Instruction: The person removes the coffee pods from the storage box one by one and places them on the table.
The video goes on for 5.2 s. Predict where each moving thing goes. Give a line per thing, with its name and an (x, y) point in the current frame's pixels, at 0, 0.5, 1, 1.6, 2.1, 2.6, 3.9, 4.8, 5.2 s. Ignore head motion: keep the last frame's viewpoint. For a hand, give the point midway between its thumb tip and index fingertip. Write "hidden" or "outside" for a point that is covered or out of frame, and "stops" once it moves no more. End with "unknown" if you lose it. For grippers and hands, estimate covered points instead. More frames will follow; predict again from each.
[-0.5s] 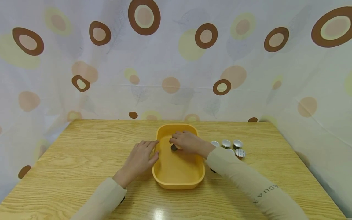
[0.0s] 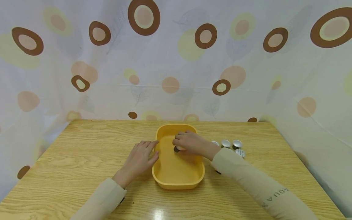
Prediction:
dark coffee pod with silver lid: (178, 149) (184, 148) (189, 147) (197, 142) (207, 144) (217, 150) (233, 162) stops
right hand: (181, 148) (185, 148) (189, 147) (195, 142) (205, 143) (215, 149) (231, 159) stops

